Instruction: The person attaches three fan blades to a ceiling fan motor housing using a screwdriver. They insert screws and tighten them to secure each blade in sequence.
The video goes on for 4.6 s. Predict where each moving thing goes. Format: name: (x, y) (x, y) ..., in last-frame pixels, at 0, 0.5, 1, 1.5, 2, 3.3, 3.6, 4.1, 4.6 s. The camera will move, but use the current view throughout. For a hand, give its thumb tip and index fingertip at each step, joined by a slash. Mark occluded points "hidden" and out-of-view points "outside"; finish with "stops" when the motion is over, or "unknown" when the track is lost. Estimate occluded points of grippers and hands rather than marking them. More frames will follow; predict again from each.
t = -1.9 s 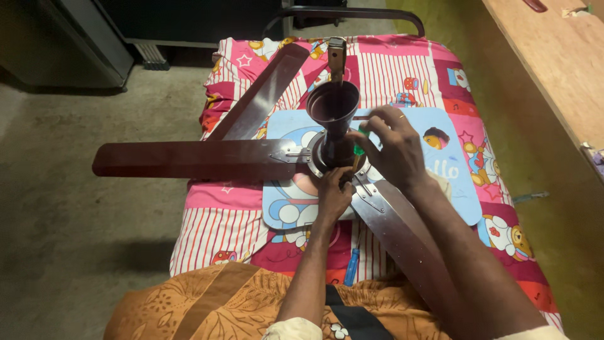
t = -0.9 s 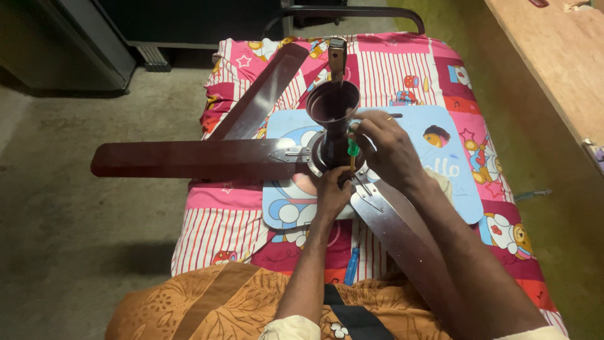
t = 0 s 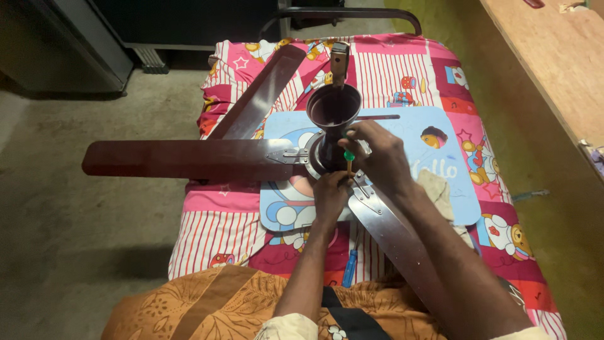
green-handled screwdriver: (349, 158) (344, 160) (357, 155) (370, 150) (368, 146) (372, 140) (368, 146) (365, 148) (364, 157)
left hand: (352, 181)/(352, 174) (351, 183)/(351, 177) (350, 183)/(348, 180) (355, 174)/(363, 168) (355, 170)/(359, 167) (370, 166)/(365, 152) (367, 159)/(371, 148) (354, 166)/(372, 151) (357, 167)/(370, 159)
right hand: (343, 141)/(350, 129) (323, 134)/(340, 151) (348, 128)/(349, 149) (370, 112)/(373, 133) (362, 112)/(364, 133) (378, 127)/(378, 113) (367, 126)/(375, 119) (366, 133)/(376, 121) (361, 122)/(370, 143)

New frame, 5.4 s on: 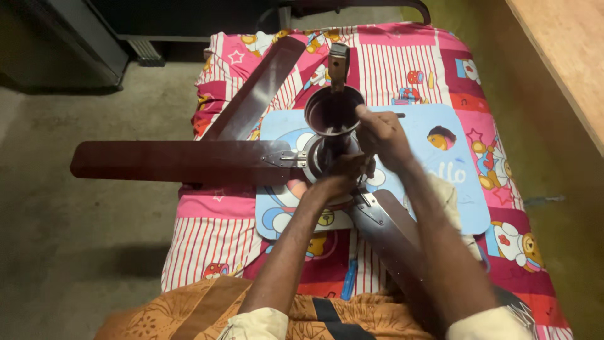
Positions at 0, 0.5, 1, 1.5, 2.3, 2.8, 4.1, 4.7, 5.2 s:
maroon ceiling fan motor with downrod and blades: (330, 151) (326, 149) (332, 149) (335, 149) (334, 153) (339, 172) (307, 151) (274, 138) (265, 134)
green-handled screwdriver: (364, 164) (363, 163) hidden hidden hidden hidden hidden (317, 114) (282, 112)
left hand: (361, 174)/(370, 170) (358, 170)/(364, 172) (360, 178)/(366, 166) (360, 180)/(364, 172) (391, 265)/(391, 257) (368, 328)/(359, 308) (150, 294)/(155, 264) (126, 257)/(118, 251) (161, 182)/(153, 186)
right hand: (369, 110)/(377, 141) (350, 120)/(363, 142) (360, 115)/(359, 142) (381, 115)/(374, 145) (439, 279)/(453, 272) (369, 333)/(385, 322) (251, 226)/(263, 216) (271, 60)/(279, 46) (242, 70)/(250, 64)

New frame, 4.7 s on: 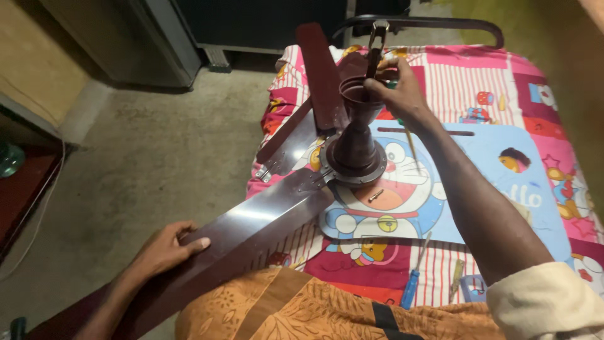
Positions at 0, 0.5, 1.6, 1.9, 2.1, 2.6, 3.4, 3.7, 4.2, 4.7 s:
maroon ceiling fan motor with downrod and blades: (356, 151) (347, 146) (347, 146) (349, 147) (350, 150) (350, 150) (355, 145) (365, 149) stops
green-handled screwdriver: (406, 132) (373, 127) hidden hidden (517, 242) (529, 265) (563, 259) (566, 258) hidden hidden
maroon fan blade: (294, 132) (294, 132) (88, 170) (192, 271) (359, 282) (477, 255) (510, 230) (513, 232) (520, 235) (541, 233)
left hand: (209, 243)/(201, 236) (237, 180)/(227, 182) (45, 191)/(35, 182) (38, 224)/(45, 211) (180, 208)/(184, 199) (352, 179)/(346, 176) (360, 160)/(331, 133) (369, 168)/(343, 140) (380, 170)/(337, 138) (380, 175)/(331, 144)
right hand: (370, 78)/(377, 66) (341, 85)/(348, 80) (334, 93)/(341, 87) (347, 123)/(354, 102) (376, 250)/(370, 205) (440, 279)/(428, 208) (462, 247)/(454, 195) (467, 249)/(456, 195) (466, 240)/(466, 201) (460, 191)/(467, 189)

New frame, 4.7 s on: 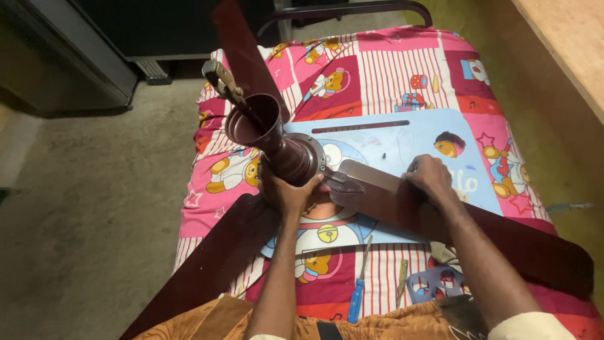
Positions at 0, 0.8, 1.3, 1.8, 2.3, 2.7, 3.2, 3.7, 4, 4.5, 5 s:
green-handled screwdriver: hidden (402, 185) (395, 183) (370, 198) (379, 202) (377, 201) hidden hidden hidden (412, 186) (407, 177)
maroon fan blade: (462, 225) (462, 224) (459, 220) (454, 220) (463, 219) (463, 219) (456, 220) (469, 226) (465, 217) (462, 196) (459, 193)
left hand: (321, 177)/(264, 154) (323, 176)/(269, 153) (323, 176)/(270, 153) (323, 176)/(271, 151) (324, 180)/(276, 151) (325, 178)/(275, 151) (320, 175)/(272, 155) (371, 199)/(377, 203) (371, 195)/(380, 197) (370, 192)/(383, 192) (371, 188)/(384, 189)
right hand: (406, 176)/(413, 173) (335, 162)/(335, 159) (334, 168)/(330, 164) (327, 167)/(329, 159) (334, 170)/(340, 167) (335, 166)/(340, 162) (331, 166)/(334, 161) (331, 165)/(333, 161) (332, 164)/(337, 160) (332, 160)/(338, 160) (330, 166)/(331, 163)

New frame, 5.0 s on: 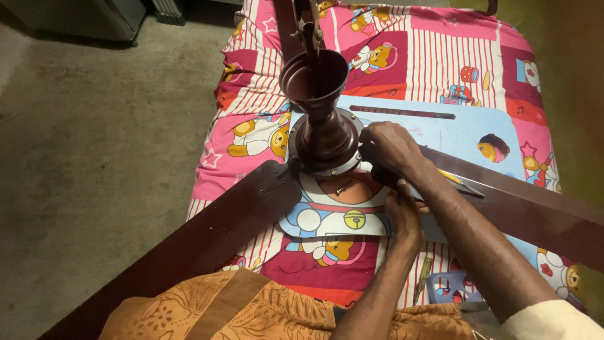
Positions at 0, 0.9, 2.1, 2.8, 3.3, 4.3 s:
green-handled screwdriver: (449, 177) hidden (452, 190) (447, 192) stops
maroon fan blade: (500, 203) (497, 212) (501, 214) stops

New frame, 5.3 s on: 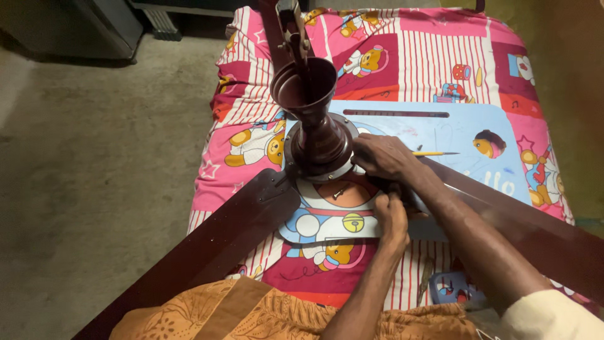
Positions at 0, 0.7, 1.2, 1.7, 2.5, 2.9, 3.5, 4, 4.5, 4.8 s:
green-handled screwdriver: (421, 153) (420, 148) (421, 162) (411, 179) (399, 170) (366, 157) (350, 157) (348, 159) stops
maroon fan blade: (500, 220) (495, 230) (438, 253) (413, 268) (415, 275) stops
left hand: (393, 185)/(403, 192) (387, 192)/(400, 199) (381, 204)/(394, 210) (365, 218)/(377, 226) (358, 221)/(355, 218) (346, 193)/(340, 175) (339, 181)/(338, 174) stops
right hand: (353, 160)/(353, 150) (344, 169)/(350, 158) (358, 180)/(355, 168) (342, 186)/(343, 174) (392, 160)/(390, 138) (369, 143)/(384, 122) (352, 141)/(359, 121) (349, 144)/(360, 125) (349, 148)/(357, 128) (350, 148)/(357, 136)

